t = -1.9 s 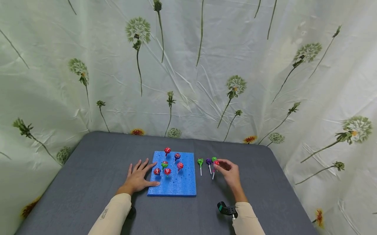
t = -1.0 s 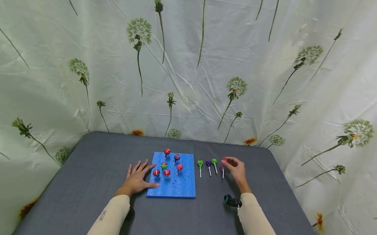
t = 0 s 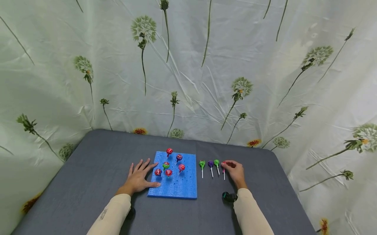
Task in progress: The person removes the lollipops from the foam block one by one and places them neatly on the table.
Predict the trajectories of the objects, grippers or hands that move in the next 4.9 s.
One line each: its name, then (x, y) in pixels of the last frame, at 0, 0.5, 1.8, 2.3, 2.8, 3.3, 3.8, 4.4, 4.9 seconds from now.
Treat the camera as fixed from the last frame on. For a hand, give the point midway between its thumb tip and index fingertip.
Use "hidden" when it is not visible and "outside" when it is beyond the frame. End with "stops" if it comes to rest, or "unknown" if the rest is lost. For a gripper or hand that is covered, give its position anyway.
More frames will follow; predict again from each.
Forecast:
right hand: (222, 164) (222, 164) (227, 165) (225, 166) (215, 170) (201, 170) (189, 170) (180, 169) (178, 169)

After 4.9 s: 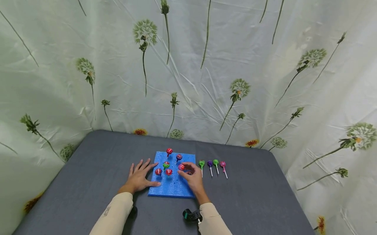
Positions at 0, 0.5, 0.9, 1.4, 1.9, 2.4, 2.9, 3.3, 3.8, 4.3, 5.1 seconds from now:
pink lollipop: (181, 167) (181, 167) (182, 167) (185, 165) (194, 164) (203, 164) (212, 166) (221, 167) (230, 166) stops
right hand: (178, 169) (178, 168) (179, 168) (182, 166) (192, 165) (201, 165) (211, 166) (219, 166) (228, 166) (231, 164) (230, 163)

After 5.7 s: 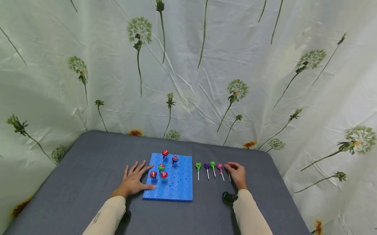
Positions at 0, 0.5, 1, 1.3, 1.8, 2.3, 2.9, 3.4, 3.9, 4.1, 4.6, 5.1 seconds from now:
right hand: (226, 166) (226, 166) (227, 166) (227, 166) (224, 169) (212, 170) (196, 174) (178, 175) (166, 177) (163, 176) stops

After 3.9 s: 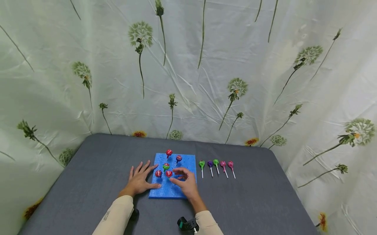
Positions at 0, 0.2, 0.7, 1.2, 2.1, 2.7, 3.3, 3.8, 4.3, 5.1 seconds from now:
red lollipop with green stick: (168, 174) (168, 174) (168, 174) (169, 174) (173, 173) (180, 170) (191, 171) (199, 173) (203, 180) (203, 182)
right hand: (170, 175) (168, 175) (166, 175) (166, 175) (170, 174) (177, 171) (188, 172) (196, 174) (201, 180) (200, 183)

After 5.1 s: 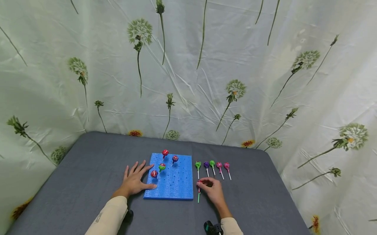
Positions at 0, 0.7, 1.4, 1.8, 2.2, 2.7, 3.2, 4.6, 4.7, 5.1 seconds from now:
right hand: (197, 184) (196, 182) (197, 184) (191, 180) (182, 177) (171, 173) (163, 168) (158, 167) (158, 168) (161, 167)

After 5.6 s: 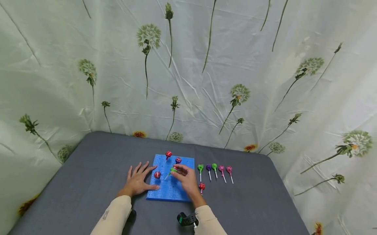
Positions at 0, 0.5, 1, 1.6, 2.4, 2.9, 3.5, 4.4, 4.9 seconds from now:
green and red lollipop: (173, 170) (181, 173) (191, 176) (203, 177) (211, 184) (209, 187) stops
right hand: (171, 170) (179, 173) (188, 176) (202, 177) (211, 183) (209, 185) (207, 186) (209, 186) (213, 187)

